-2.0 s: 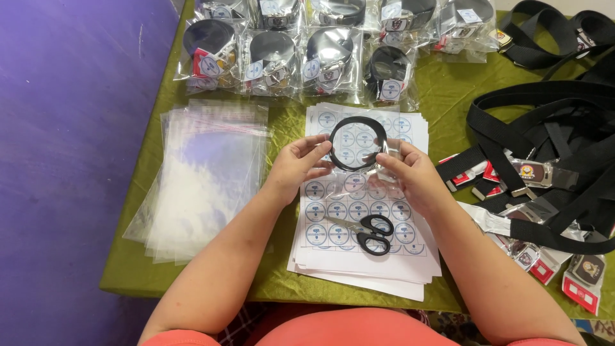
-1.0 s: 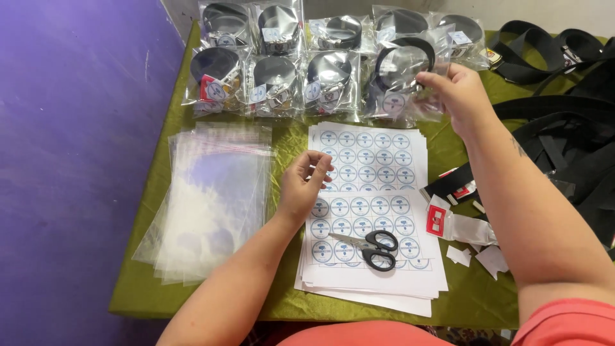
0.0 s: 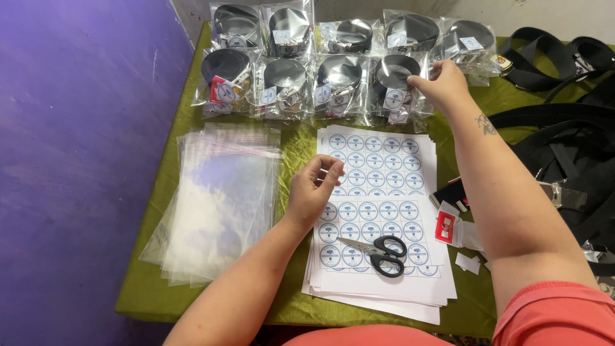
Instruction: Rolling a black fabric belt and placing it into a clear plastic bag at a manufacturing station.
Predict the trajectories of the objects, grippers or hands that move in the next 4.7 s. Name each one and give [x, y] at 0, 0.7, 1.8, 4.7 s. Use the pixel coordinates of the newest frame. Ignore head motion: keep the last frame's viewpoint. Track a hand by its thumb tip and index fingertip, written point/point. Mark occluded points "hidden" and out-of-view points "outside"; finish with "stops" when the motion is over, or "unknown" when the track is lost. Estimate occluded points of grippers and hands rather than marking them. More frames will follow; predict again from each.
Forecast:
rolled black belt in clear plastic bag: [399, 81] [395, 80] [417, 88] [417, 88]
left hand: [341, 166]/[341, 170] [348, 173]/[348, 175] [356, 195]/[352, 171] [452, 154]/[467, 160]
right hand: [410, 76]/[434, 65] [376, 83]/[385, 63] [359, 248]/[360, 204] outside

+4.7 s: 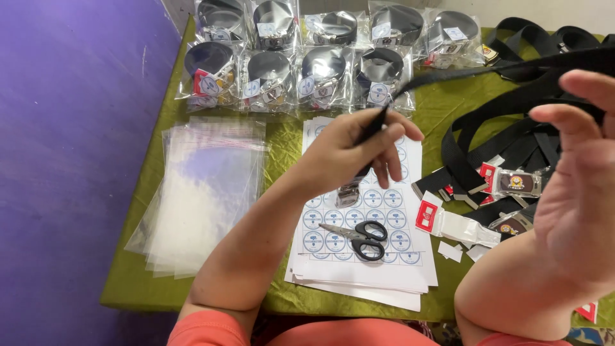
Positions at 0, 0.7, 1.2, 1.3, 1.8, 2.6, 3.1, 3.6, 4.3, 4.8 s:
black fabric belt with metal buckle: [432, 77] [404, 53] [399, 127] [386, 138] [392, 154] [385, 164] [358, 153] [377, 167] [360, 174] [323, 165]
left hand: [400, 134]/[417, 141] [354, 93]/[365, 69] [369, 139]/[363, 156] [368, 142]/[356, 163] [370, 134]/[373, 147] [379, 157]/[367, 163] [296, 142]/[291, 150] [365, 161]/[356, 164] [366, 178]/[356, 176] [298, 167]/[296, 163]
right hand: [593, 135]/outside [357, 196]/[358, 203] [391, 140]/[404, 105] [387, 147]/[386, 128] [415, 159]/[412, 160] [400, 173]/[392, 170] [436, 168]/[430, 167] [416, 173]/[416, 176] [406, 182]/[406, 182] [423, 176]/[421, 180]

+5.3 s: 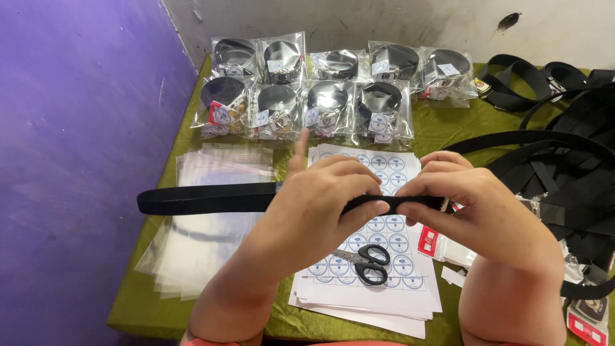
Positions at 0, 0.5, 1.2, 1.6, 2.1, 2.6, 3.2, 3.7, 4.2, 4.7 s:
black fabric belt with metal buckle: [269, 198] [302, 189] [319, 195] [263, 198] [319, 195] [334, 195] [343, 187] [344, 188] [343, 186] [349, 186]
left hand: [387, 207]/[374, 205] [338, 185]/[333, 189] [352, 196]/[341, 199] [380, 221]/[358, 211] [352, 198]/[351, 197] [367, 201]/[365, 199] [379, 194]/[376, 189] [389, 197]/[399, 155] [380, 186]/[367, 176] [386, 194]/[369, 175]
right hand: [397, 212]/[394, 210] [410, 201]/[408, 198] [402, 198]/[388, 171] [393, 235]/[408, 202] [412, 218]/[413, 183] [415, 217]/[393, 205] [422, 194]/[397, 189] [428, 190]/[405, 193] [409, 213]/[395, 168] [394, 198]/[384, 167]

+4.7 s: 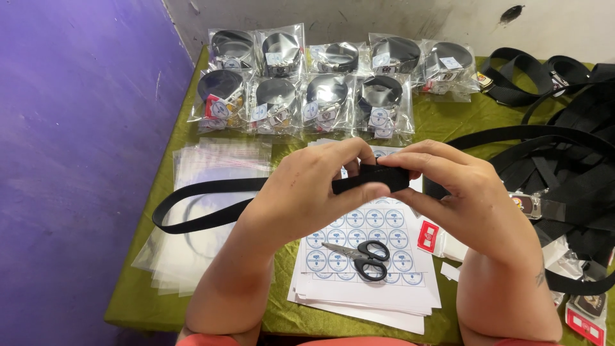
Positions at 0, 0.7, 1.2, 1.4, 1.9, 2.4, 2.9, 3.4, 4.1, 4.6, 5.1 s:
black fabric belt with metal buckle: [348, 182] [357, 175] [361, 164] [366, 156] [376, 146] [363, 168] [376, 134] [366, 165] [380, 140] [371, 171] [395, 133]
left hand: [385, 190]/[367, 170] [380, 190]/[386, 153] [384, 183]/[387, 140] [384, 181]/[381, 130] [388, 174]/[387, 126] [368, 182]/[370, 158] [372, 159]/[370, 121] [365, 179]/[369, 153] [375, 166]/[367, 128] [368, 185]/[367, 165] [382, 164]/[376, 133]
right hand: [393, 194]/[383, 162] [398, 195]/[388, 163] [404, 181]/[401, 148] [416, 172]/[415, 137] [408, 168]/[408, 141] [385, 183]/[379, 155] [405, 158]/[403, 133] [379, 183]/[375, 149] [414, 156]/[401, 128] [386, 187]/[377, 159] [437, 144]/[423, 119]

